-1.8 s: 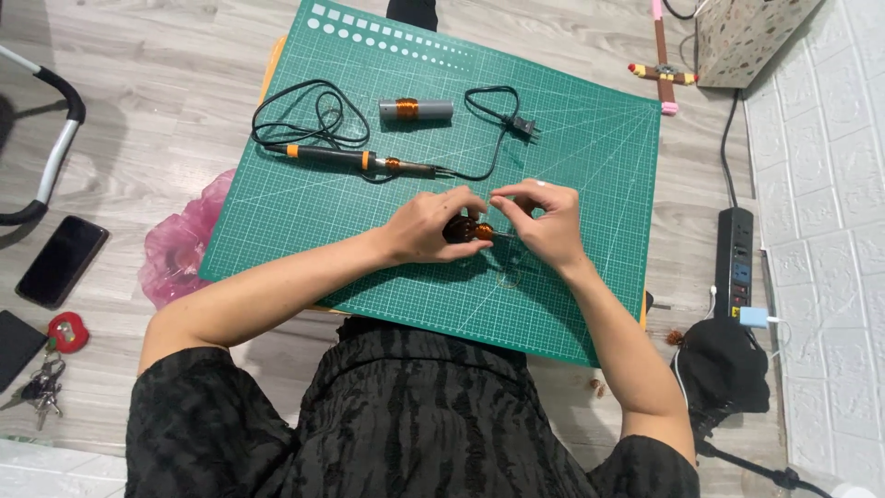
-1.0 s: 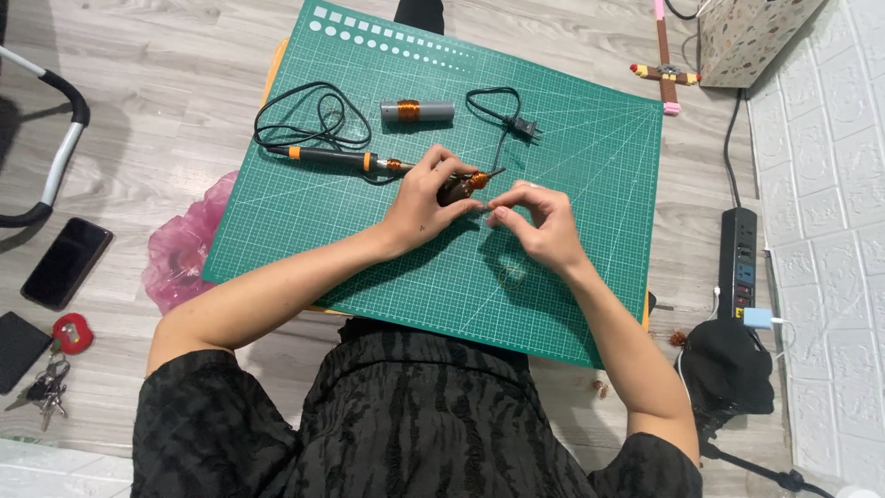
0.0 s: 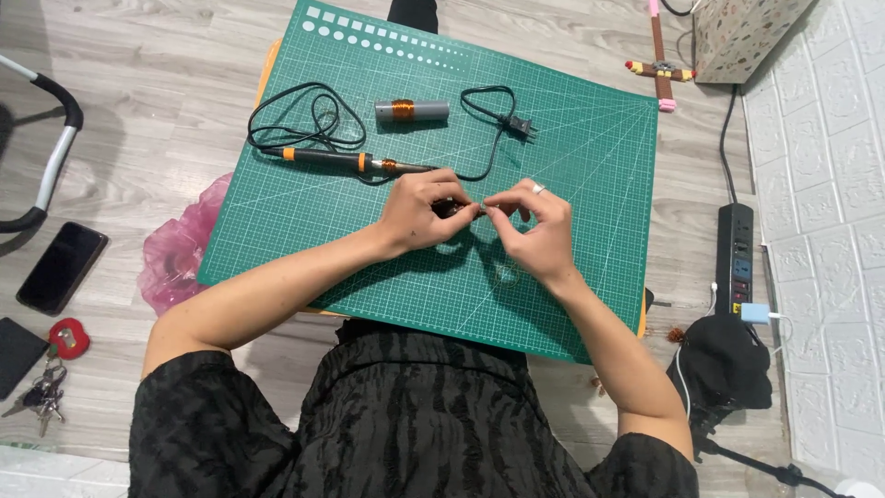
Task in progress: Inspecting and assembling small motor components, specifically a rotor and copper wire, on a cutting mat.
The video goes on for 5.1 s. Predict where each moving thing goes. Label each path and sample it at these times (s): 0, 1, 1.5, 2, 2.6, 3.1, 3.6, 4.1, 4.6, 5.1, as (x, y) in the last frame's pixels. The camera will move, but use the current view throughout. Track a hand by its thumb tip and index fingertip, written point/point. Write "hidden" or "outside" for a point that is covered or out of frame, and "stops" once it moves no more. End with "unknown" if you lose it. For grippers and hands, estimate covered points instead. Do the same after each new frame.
brown screwdriver wound with copper coils: (449, 208) (457, 204) (458, 201) (457, 192) (460, 195) (454, 191) (457, 183) (457, 192) (443, 186) (425, 182)
thin copper wire strand: (481, 206) (490, 198) (481, 209) (480, 207) (481, 212) (480, 210) (479, 206) (482, 200) (464, 213) (453, 215)
left hand: (475, 203)/(467, 206) (477, 216)/(487, 194) (482, 211)/(468, 178) (472, 202)/(476, 183) (479, 205)/(479, 185) (477, 200)/(477, 187) (466, 186)/(477, 198) (470, 200)/(478, 199) (453, 169)/(462, 182) (419, 140)/(426, 156)
right hand: (491, 204)/(486, 204) (487, 203)/(485, 196) (484, 209)/(476, 201) (490, 210)/(474, 194) (486, 214)/(477, 208) (486, 212)/(482, 211) (480, 210)/(483, 208) (485, 204)/(487, 202) (465, 209)/(468, 208) (453, 224)/(453, 210)

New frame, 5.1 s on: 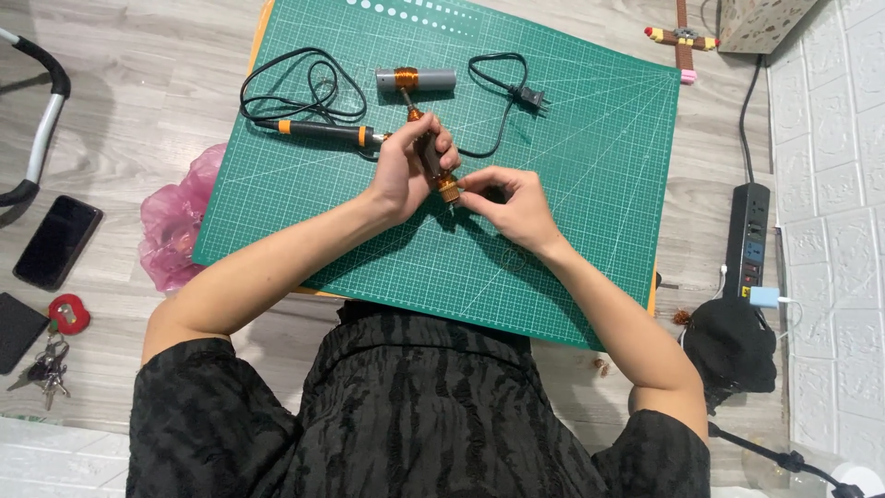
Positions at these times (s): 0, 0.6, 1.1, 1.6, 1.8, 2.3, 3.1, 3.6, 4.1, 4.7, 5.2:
thin copper wire strand: (459, 192) (457, 197) (466, 203) (468, 195) (458, 209) (478, 193) (488, 189) (495, 187) (505, 179) (449, 194) (443, 196)
left hand: (424, 110)/(432, 128) (411, 114)/(422, 130) (422, 121)/(428, 128) (442, 138)/(441, 136) (447, 141)/(445, 137) (447, 135)/(448, 134) (412, 119)/(417, 121) (432, 131)/(435, 132) (449, 134)/(452, 155) (435, 126)/(434, 148) (438, 125)/(443, 146)
right hand: (460, 201)/(460, 186) (459, 206)/(461, 186) (469, 205)/(477, 184) (472, 208)/(464, 183) (465, 212)/(459, 199) (481, 200)/(487, 197) (453, 231)/(446, 196) (509, 173)/(510, 157) (520, 166)/(517, 164) (470, 197)/(455, 197) (462, 195)/(449, 199)

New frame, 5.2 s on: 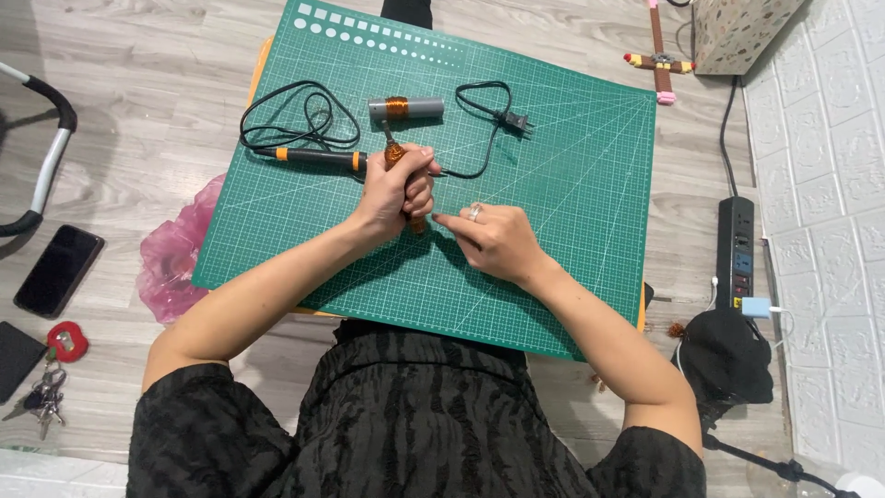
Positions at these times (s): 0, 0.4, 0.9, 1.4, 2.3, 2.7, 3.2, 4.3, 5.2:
brown screwdriver wound with copper coils: (405, 183) (394, 172) (412, 191) (403, 179) (412, 190) (402, 176) (398, 171) (430, 189) (445, 195)
thin copper wire strand: (434, 217) (432, 245) (435, 228) (432, 235) (439, 218) (429, 245) (490, 187) (528, 190) (474, 195)
left hand: (427, 151)/(433, 170) (406, 123)/(424, 136) (438, 155)/(451, 173) (422, 138)/(439, 154) (433, 150)/(448, 167) (413, 131)/(431, 147) (413, 125)/(429, 142) (462, 188)/(462, 204) (451, 206)/(460, 183)
right hand: (452, 215)/(440, 219) (444, 240)/(434, 246) (453, 229)/(446, 230) (453, 231)/(434, 227) (448, 230)/(441, 218) (448, 245)/(437, 247) (502, 192)/(498, 188) (568, 176)/(537, 187) (503, 197)/(478, 193)

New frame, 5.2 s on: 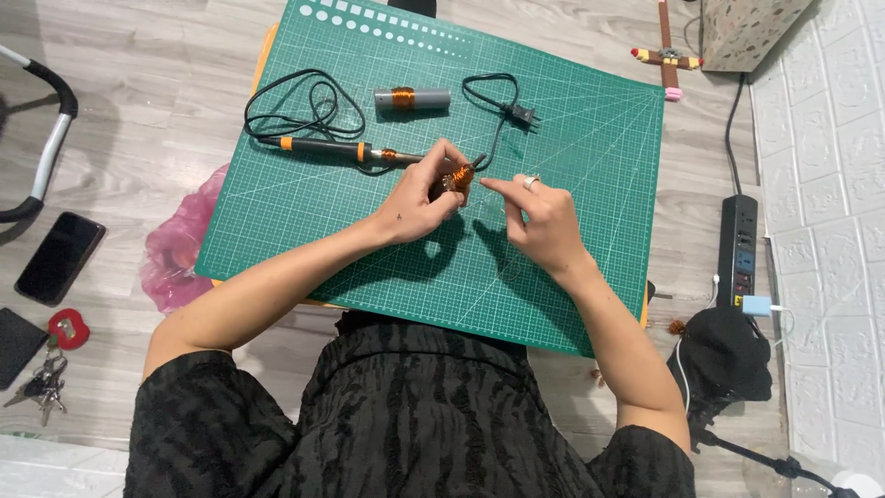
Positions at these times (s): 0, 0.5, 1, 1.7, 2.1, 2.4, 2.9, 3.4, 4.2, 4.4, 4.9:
brown screwdriver wound with copper coils: (451, 184) (462, 193) (464, 204) (460, 194) (454, 187) (466, 209) (456, 190) (462, 186) (460, 195) (450, 176) (462, 205)
thin copper wire strand: (481, 184) (497, 180) (482, 225) (493, 184) (482, 197) (491, 191) stops
left hand: (457, 196)/(466, 172) (473, 202)/(479, 175) (478, 213)/(478, 189) (479, 205)/(488, 181) (472, 191)/(477, 167) (474, 215)/(492, 166) (480, 201)/(482, 180) (478, 188)/(478, 168) (481, 206)/(484, 190) (472, 181)/(468, 161) (471, 208)/(468, 192)
right hand: (510, 187)/(484, 182) (513, 183)/(502, 176) (491, 214)/(496, 217) (493, 181)/(497, 186) (491, 193)/(486, 197) (497, 187)/(489, 192) (487, 189)/(480, 190) (496, 190)/(492, 196) (492, 193)/(491, 191) (494, 194)/(493, 190) (497, 186)/(496, 189)

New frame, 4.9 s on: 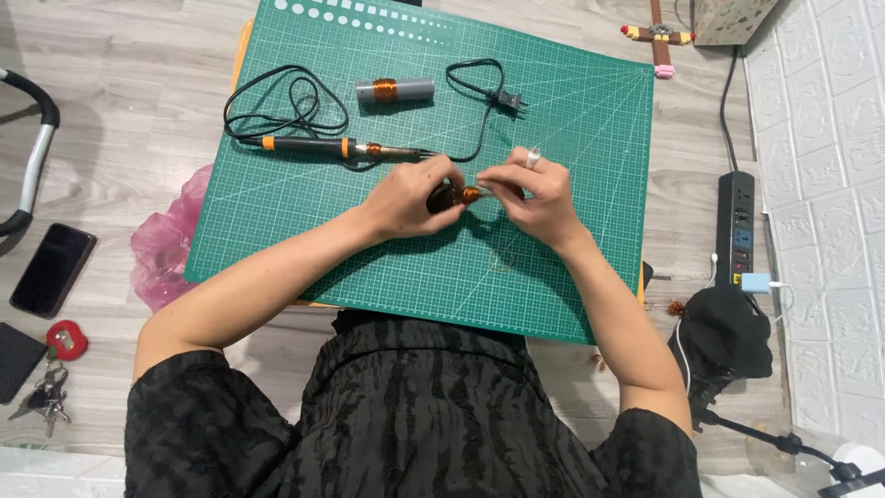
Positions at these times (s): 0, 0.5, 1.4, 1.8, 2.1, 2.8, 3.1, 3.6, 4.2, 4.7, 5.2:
brown screwdriver wound with copper coils: (449, 196) (436, 171) (454, 190) (448, 195) (451, 212) (431, 143) (428, 155) (418, 148) (418, 150) (389, 131) (396, 134)
thin copper wire strand: (477, 181) (477, 182) (489, 178) (486, 172) (477, 183) (453, 183) (459, 198) (436, 209) (478, 188) (440, 205) (426, 229)
left hand: (460, 199)/(455, 183) (463, 182)/(458, 163) (470, 196)/(469, 172) (468, 200)/(464, 185) (469, 225)/(473, 189) (440, 144)/(435, 127) (430, 134)/(424, 119) (418, 121)/(430, 98) (417, 122)/(423, 97) (370, 95)/(378, 81) (380, 102)/(386, 87)
right hand: (484, 175)/(483, 179) (479, 179)/(480, 184) (492, 175)/(487, 179) (492, 171)/(487, 175) (480, 184)/(482, 183) (465, 195)/(459, 199) (465, 199)/(465, 200) (449, 217)/(439, 192) (503, 161)/(505, 163) (445, 208)/(451, 209) (440, 236)/(443, 235)

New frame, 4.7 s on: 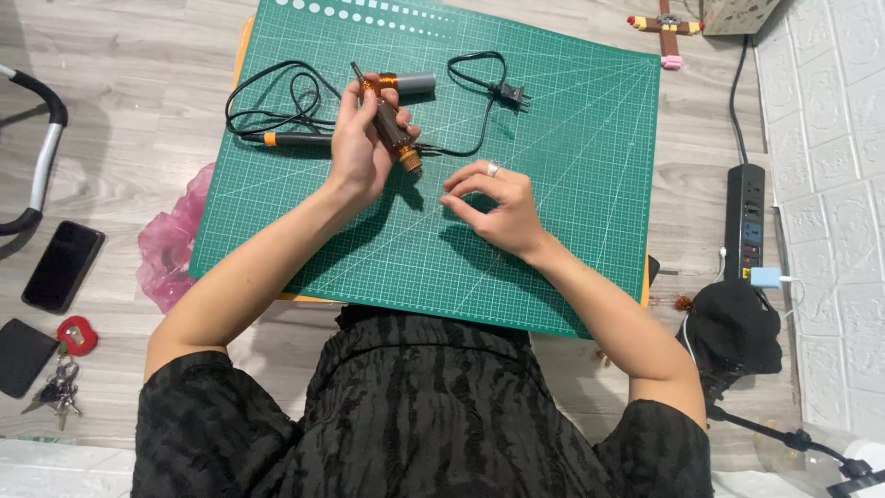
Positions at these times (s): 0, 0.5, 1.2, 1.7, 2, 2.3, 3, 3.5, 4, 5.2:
brown screwdriver wound with copper coils: (389, 126) (396, 128) (394, 131) (410, 145) (405, 142) (397, 137) (414, 150) (408, 144) (402, 142) (416, 149)
thin copper wire strand: (441, 199) (427, 224) (475, 174) (438, 188) (432, 203) (443, 195) (438, 204) (418, 209) (457, 187) (534, 130)
left hand: (369, 90)/(377, 75) (379, 96)/(385, 80) (384, 98)/(391, 87) (397, 108)/(406, 92) (391, 106)/(399, 88) (385, 104)/(389, 86) (406, 116)/(412, 94) (399, 114)/(399, 91) (392, 107)/(399, 89) (421, 129)/(426, 105)
right hand: (446, 203)/(452, 203) (441, 231)/(444, 229) (488, 163)/(501, 135) (444, 191)/(439, 180) (437, 205)/(429, 200) (467, 203)/(445, 197) (445, 212)/(440, 183) (445, 215)/(421, 209) (490, 184)/(465, 180) (559, 135)/(545, 124)

